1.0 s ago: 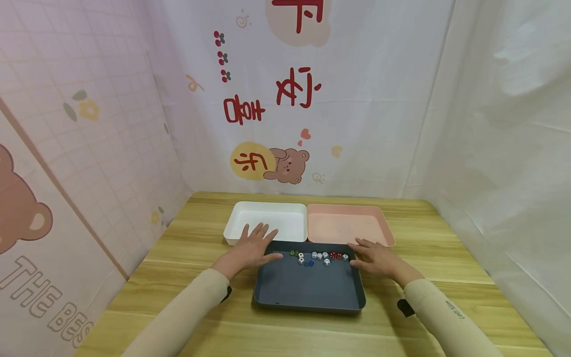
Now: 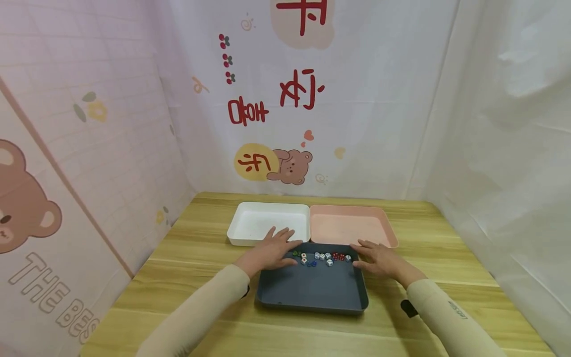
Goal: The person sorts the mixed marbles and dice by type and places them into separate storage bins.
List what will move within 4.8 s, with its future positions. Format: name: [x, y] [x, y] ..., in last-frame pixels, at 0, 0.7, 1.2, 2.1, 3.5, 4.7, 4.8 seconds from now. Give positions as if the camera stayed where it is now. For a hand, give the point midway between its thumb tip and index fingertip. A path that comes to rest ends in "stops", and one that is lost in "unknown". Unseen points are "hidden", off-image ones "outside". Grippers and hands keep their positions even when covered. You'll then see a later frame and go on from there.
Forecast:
white die: [304, 261] [304, 261] [304, 261] [304, 262] hidden [276, 227] [276, 227]
left hand: [300, 255] [304, 262] [307, 261] [308, 262] [300, 250] [277, 234] [275, 233]

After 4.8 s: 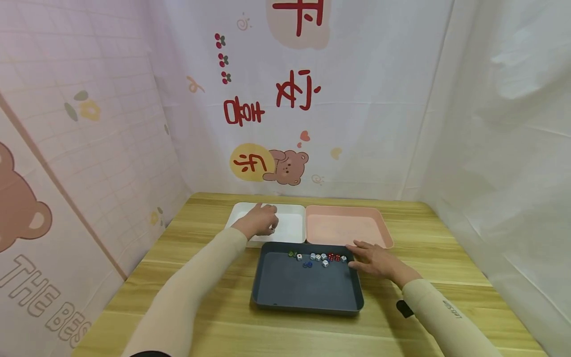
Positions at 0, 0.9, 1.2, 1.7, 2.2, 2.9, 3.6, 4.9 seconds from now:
white die: [271, 228] hidden hidden hidden hidden hidden hidden [252, 236]
left hand: [271, 234] [260, 233] [256, 234] [251, 235] [251, 237] [266, 235] [282, 243] [302, 256]

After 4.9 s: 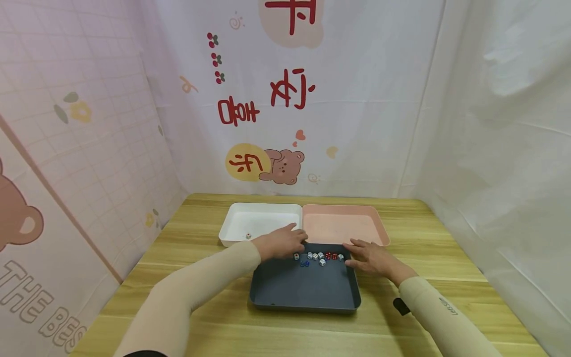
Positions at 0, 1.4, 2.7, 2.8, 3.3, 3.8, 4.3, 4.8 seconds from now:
white die: [296, 257] [297, 256] [288, 240] [287, 239] [277, 232] [267, 226] [260, 226] [255, 227]
left hand: [298, 255] [300, 255] [289, 243] [288, 242] [278, 236] [268, 231] [259, 230] [252, 232]

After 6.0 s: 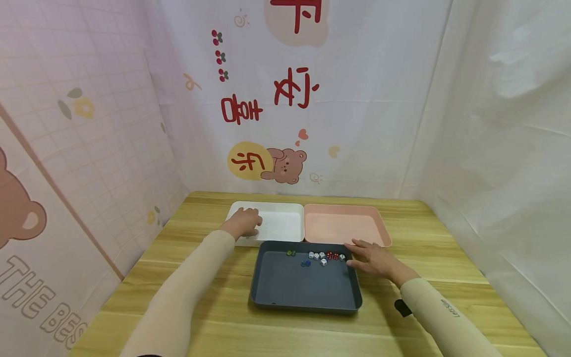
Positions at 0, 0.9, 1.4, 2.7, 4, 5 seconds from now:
left hand: [258, 231] [259, 233] [263, 237] [285, 253] [288, 256] [284, 258]

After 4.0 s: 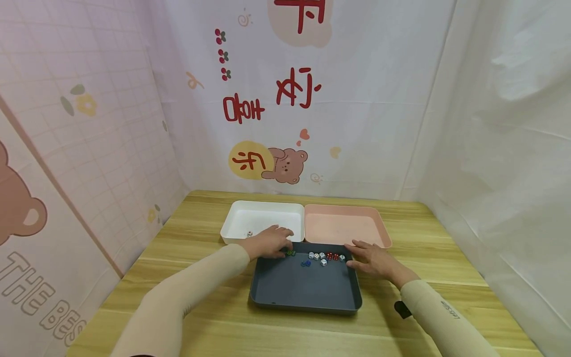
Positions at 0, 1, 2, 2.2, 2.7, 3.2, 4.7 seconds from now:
green glass marble: [288, 253] [286, 252] [287, 245] [289, 244] [298, 241] [304, 237] [323, 230]
left hand: [288, 256] [285, 257] [288, 251] [290, 250] [297, 244] [304, 240] [323, 232]

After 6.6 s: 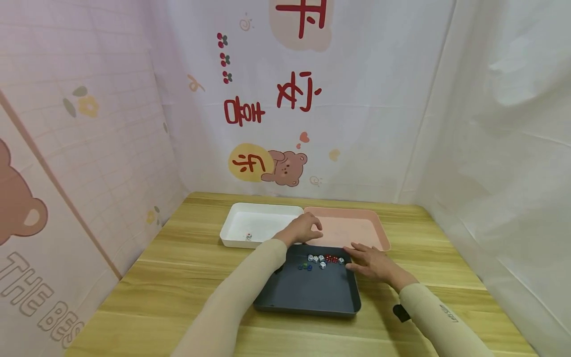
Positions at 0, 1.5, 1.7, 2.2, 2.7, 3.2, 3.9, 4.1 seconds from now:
left hand: [323, 235] [310, 259] [309, 261] [306, 262] [304, 265] stops

